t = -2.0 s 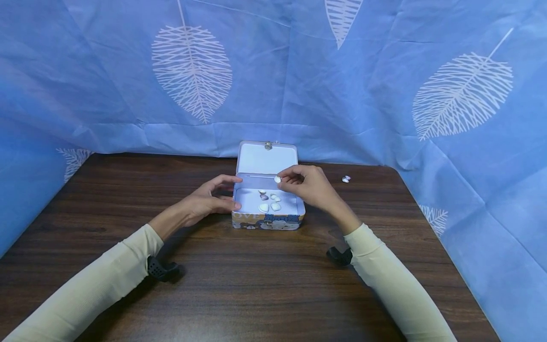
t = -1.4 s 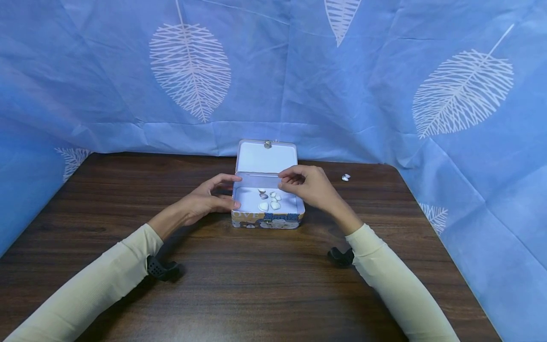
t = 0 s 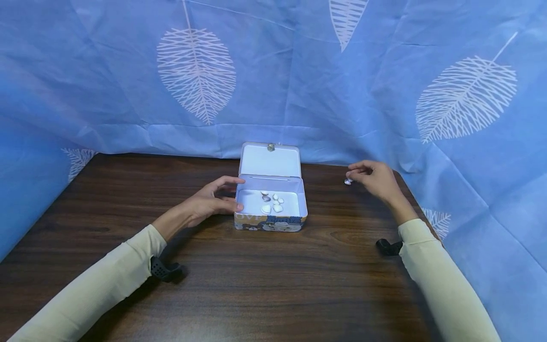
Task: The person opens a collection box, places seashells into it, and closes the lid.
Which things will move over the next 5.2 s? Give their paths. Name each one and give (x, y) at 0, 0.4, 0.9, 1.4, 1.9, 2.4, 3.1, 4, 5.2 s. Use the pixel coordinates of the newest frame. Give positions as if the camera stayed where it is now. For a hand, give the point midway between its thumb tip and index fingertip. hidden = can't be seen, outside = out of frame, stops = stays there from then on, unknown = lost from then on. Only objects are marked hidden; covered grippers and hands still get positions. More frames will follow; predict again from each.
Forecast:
small white seashell: (350, 180) (350, 180) (350, 180) (350, 179) (351, 180) (353, 178) (349, 178) (318, 180) (275, 185)
right hand: (353, 171) (358, 175) (358, 178) (357, 179) (357, 180) (359, 178) (354, 179) (324, 182) (280, 185)

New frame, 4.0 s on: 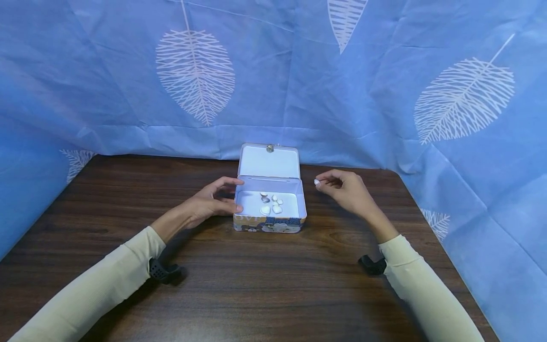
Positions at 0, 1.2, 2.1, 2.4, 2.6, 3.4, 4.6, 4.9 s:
small white seashell: (317, 181) (274, 186) (268, 204) stops
right hand: (323, 183) (279, 187) (310, 181) (325, 179) (337, 177) (353, 180) (353, 185) (353, 185)

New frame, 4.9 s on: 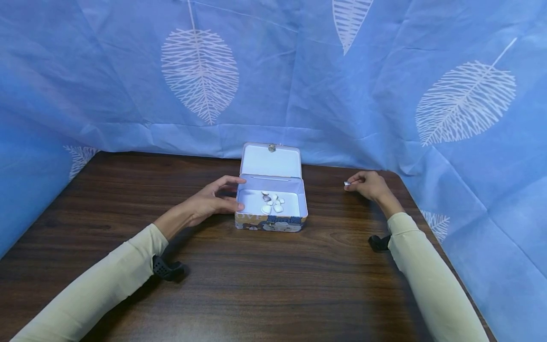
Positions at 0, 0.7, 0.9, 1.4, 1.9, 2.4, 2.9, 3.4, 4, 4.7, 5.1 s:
small white seashell: (347, 184) (342, 179) (334, 177) (316, 178) (300, 180) (296, 205) stops
right hand: (354, 186) (347, 181) (340, 178) (322, 180) (305, 182) (300, 182) (310, 173) (315, 160) (312, 149) (316, 141) (320, 138)

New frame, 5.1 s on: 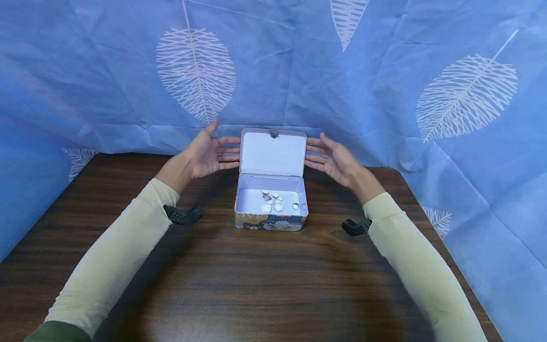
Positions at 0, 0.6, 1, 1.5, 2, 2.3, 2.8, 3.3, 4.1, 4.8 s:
cartoon tin box with hinged lid: (272, 182) (273, 183) (274, 184) (273, 189) stops
left hand: (236, 130) (238, 131) (239, 140) (241, 160) (245, 171) (245, 178) (245, 188) (246, 187) (246, 191) (252, 191)
right hand: (319, 136) (321, 140) (325, 153) (322, 165) (320, 174) (317, 181) (317, 191) (317, 192) (315, 195) (311, 212)

